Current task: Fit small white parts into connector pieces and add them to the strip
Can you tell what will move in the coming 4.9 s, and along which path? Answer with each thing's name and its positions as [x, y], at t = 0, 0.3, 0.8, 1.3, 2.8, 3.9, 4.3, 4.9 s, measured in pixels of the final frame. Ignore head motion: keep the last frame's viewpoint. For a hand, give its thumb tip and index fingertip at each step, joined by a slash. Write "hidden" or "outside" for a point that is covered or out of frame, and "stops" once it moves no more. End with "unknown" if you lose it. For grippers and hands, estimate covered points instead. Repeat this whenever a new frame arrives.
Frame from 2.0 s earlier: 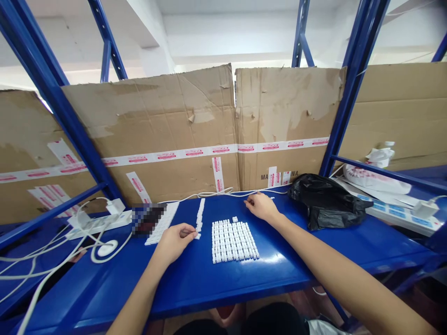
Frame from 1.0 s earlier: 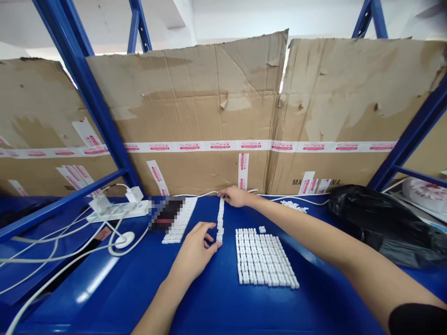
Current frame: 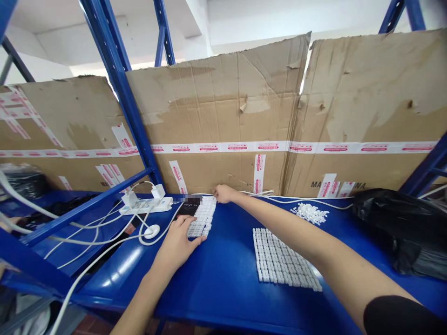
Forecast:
left hand: [202, 234]/[198, 220] [202, 235]/[198, 221] [198, 238]/[197, 226] [198, 239]/[198, 240] [197, 238]/[198, 239] [197, 241]/[198, 240] [201, 240]/[202, 241] [262, 209]/[264, 212]
right hand: [220, 200]/[213, 198] [219, 200]/[213, 195] [217, 199]/[215, 195] [208, 214]/[206, 206] [214, 199]/[214, 200] [217, 197]/[214, 194] [216, 195]/[213, 193] [278, 214]/[272, 211]

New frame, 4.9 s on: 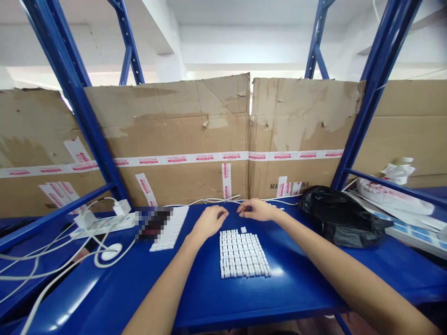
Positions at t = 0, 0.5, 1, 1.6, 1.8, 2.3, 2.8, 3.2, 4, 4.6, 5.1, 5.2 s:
white connector piece: [244, 229] [243, 224] [232, 214] [233, 216] [232, 214] [231, 215] [233, 216] [217, 217] hidden hidden hidden hidden
white connector piece: hidden hidden hidden hidden hidden hidden hidden [235, 232] [241, 223] [232, 216] stops
left hand: [226, 212]/[229, 215] [232, 216]/[235, 217] [231, 210]/[232, 208] [231, 214]/[234, 212] [230, 212]/[232, 211] [232, 218]/[231, 207] [235, 219]/[234, 211] [224, 217]/[225, 215] [220, 218]/[218, 220] [233, 216]/[232, 211] [229, 213]/[229, 211] [229, 213]/[229, 211]
right hand: [241, 215]/[237, 213] [243, 226]/[240, 224] [236, 216]/[229, 214] [237, 211]/[233, 209] [255, 203]/[253, 204] [236, 215]/[231, 211] [240, 213]/[236, 211] [260, 205]/[259, 207] [240, 221]/[239, 220] [234, 218]/[229, 213] [235, 215]/[230, 214] [235, 215]/[232, 213]

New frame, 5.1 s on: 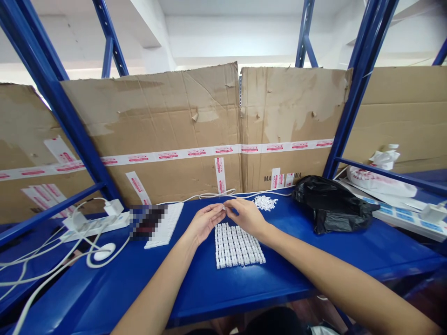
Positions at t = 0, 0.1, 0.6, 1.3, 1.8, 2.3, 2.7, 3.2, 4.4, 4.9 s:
white connector piece: hidden hidden hidden hidden hidden [211, 216] [211, 216] [209, 213] [208, 208] [208, 208]
white connector piece: [224, 208] [225, 208] [225, 209] [224, 208] [227, 211] [205, 209] [206, 214] [206, 211] stops
white connector piece: hidden hidden hidden hidden hidden [226, 224] [226, 224] [226, 224] [230, 221] [233, 215]
left hand: [222, 207]/[222, 205] [223, 207]/[223, 205] [223, 208]/[222, 205] [227, 211]/[224, 202] [228, 214]/[228, 207] [208, 208]/[210, 205] [207, 212]/[207, 213] [208, 216]/[212, 208] [205, 211]/[208, 204] [207, 210]/[209, 201]
right hand: [228, 208]/[224, 207] [229, 208]/[225, 207] [228, 209]/[225, 207] [243, 198]/[244, 203] [230, 210]/[232, 215] [257, 194]/[261, 198] [249, 197]/[253, 201] [241, 206]/[242, 209] [231, 221]/[232, 222] [234, 217]/[232, 215]

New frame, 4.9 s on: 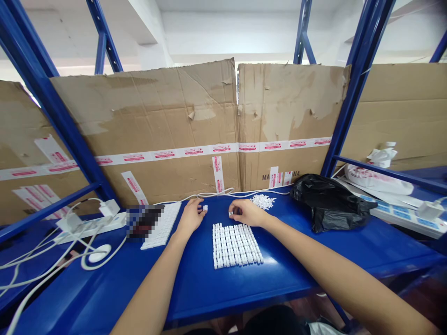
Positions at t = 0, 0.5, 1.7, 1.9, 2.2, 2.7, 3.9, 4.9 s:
white connector piece: [231, 214] [223, 206] [224, 209] [225, 210] [225, 210] [209, 202] [205, 213] hidden
white connector piece: [221, 224] [221, 224] [221, 224] [221, 224] [221, 224] [221, 224] [221, 224] [226, 208]
left hand: [205, 209]/[206, 201] [221, 204]/[223, 201] [224, 211]/[225, 198] [224, 213]/[227, 199] [224, 212]/[228, 197] [211, 206]/[209, 196] [205, 214]/[201, 201] [222, 208]/[225, 206]
right hand: [231, 216]/[230, 214] [226, 209]/[223, 203] [230, 205]/[232, 212] [228, 211]/[229, 218] [230, 210]/[232, 217] [250, 199]/[252, 204] [231, 213]/[226, 213] [228, 212]/[223, 206]

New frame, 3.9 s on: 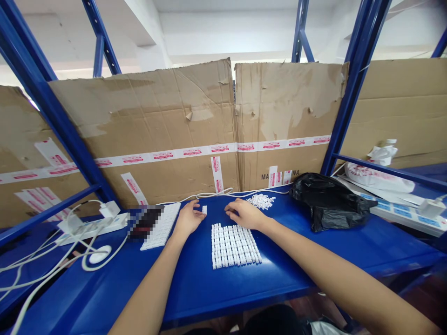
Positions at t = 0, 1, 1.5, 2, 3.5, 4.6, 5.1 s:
white connector piece: [219, 224] [224, 209] [223, 208] [222, 209] [202, 212] [204, 215] [204, 215]
left hand: [204, 215]/[200, 201] [221, 209]/[224, 206] [221, 208]/[222, 207] [224, 213]/[223, 206] [201, 211]/[202, 208] [203, 217]/[202, 212] [204, 215]/[202, 210]
right hand: [230, 213]/[225, 213] [227, 212]/[221, 207] [226, 209]/[222, 208] [249, 196]/[248, 198] [249, 193]/[253, 199] [236, 204]/[240, 208] [223, 224]/[211, 227]

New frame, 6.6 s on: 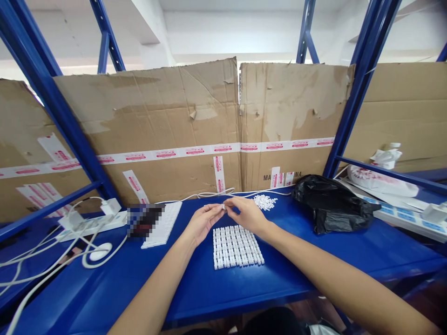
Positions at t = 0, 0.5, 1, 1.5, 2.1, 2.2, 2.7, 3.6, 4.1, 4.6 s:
white connector piece: [223, 207] [225, 212] [225, 209] [226, 209] [204, 218] [206, 222] [205, 219] [206, 219] hidden hidden
white connector piece: hidden hidden hidden hidden hidden hidden hidden [222, 221] [230, 207] [223, 206]
left hand: [221, 207]/[221, 206] [226, 212]/[224, 209] [224, 213]/[226, 208] [225, 212]/[226, 207] [205, 219]/[204, 214] [206, 222]/[203, 217] [205, 220]/[202, 208] [202, 212]/[203, 203] [212, 206]/[215, 202] [223, 210]/[222, 205]
right hand: [228, 208]/[224, 207] [247, 195]/[245, 195] [231, 205]/[231, 212] [232, 209]/[232, 214] [250, 196]/[253, 200] [248, 197]/[251, 201] [245, 200]/[249, 205] [227, 218]/[219, 218] [232, 210]/[229, 207] [228, 209]/[224, 205]

